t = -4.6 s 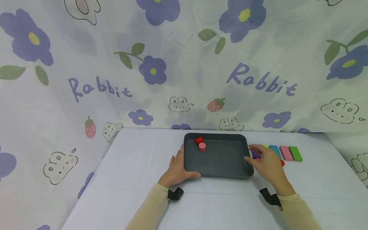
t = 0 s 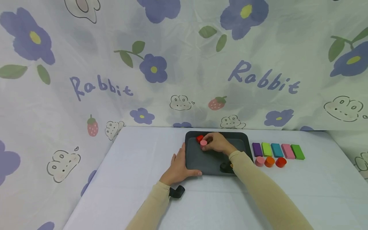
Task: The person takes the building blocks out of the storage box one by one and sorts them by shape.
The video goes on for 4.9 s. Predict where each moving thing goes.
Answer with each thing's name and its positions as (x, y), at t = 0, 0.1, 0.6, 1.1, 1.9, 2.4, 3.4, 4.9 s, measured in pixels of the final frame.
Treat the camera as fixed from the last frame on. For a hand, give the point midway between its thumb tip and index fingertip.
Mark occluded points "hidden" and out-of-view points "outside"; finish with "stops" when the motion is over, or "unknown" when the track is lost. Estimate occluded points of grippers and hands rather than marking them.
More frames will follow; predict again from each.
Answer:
pink cylinder block: (204, 144) (204, 143) (204, 140) (207, 138) (214, 138) (221, 141) (237, 147) (267, 152)
right hand: (196, 147) (196, 146) (196, 142) (199, 140) (207, 141) (214, 143) (230, 148) (260, 153)

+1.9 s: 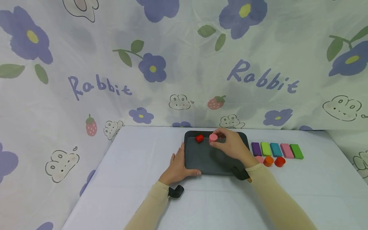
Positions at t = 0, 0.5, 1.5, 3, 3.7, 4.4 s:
pink cylinder block: (213, 138) (220, 141) (236, 146) (266, 152) (278, 152) (289, 154)
right hand: (206, 141) (213, 143) (229, 148) (259, 153) (272, 152) (284, 154)

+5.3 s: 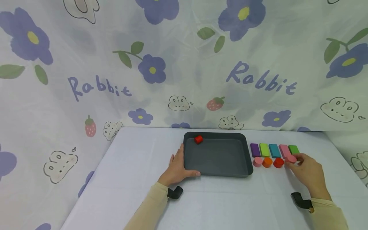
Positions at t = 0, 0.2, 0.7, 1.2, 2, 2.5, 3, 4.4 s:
right hand: (288, 161) (288, 162) (287, 164) (287, 165) (280, 159) (267, 158) (253, 156) (224, 137)

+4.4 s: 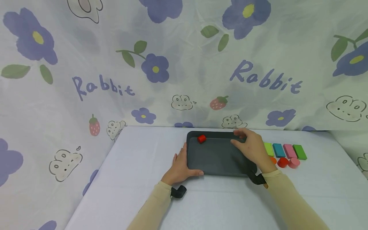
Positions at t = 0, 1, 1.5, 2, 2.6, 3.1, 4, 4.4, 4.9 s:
red cylinder block: (202, 139) (202, 139) (202, 139) (201, 139) (201, 139) (200, 141) (203, 139) (206, 138) (212, 139)
right hand: (228, 137) (207, 134) (200, 136) (194, 139) (194, 140) (193, 142) (195, 140) (198, 140) (205, 141)

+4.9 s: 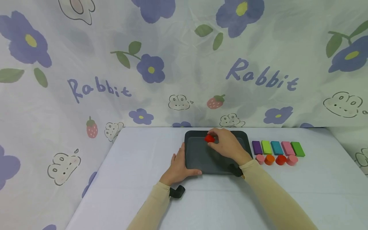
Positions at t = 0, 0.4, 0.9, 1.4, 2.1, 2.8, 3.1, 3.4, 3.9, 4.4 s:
red cylinder block: (209, 138) (214, 139) (224, 142) (236, 145) (254, 148) (269, 152) (274, 153) (280, 153) (290, 153) (296, 152)
right hand: (202, 140) (207, 142) (217, 144) (231, 146) (249, 150) (264, 153) (269, 155) (275, 153) (286, 153) (292, 153)

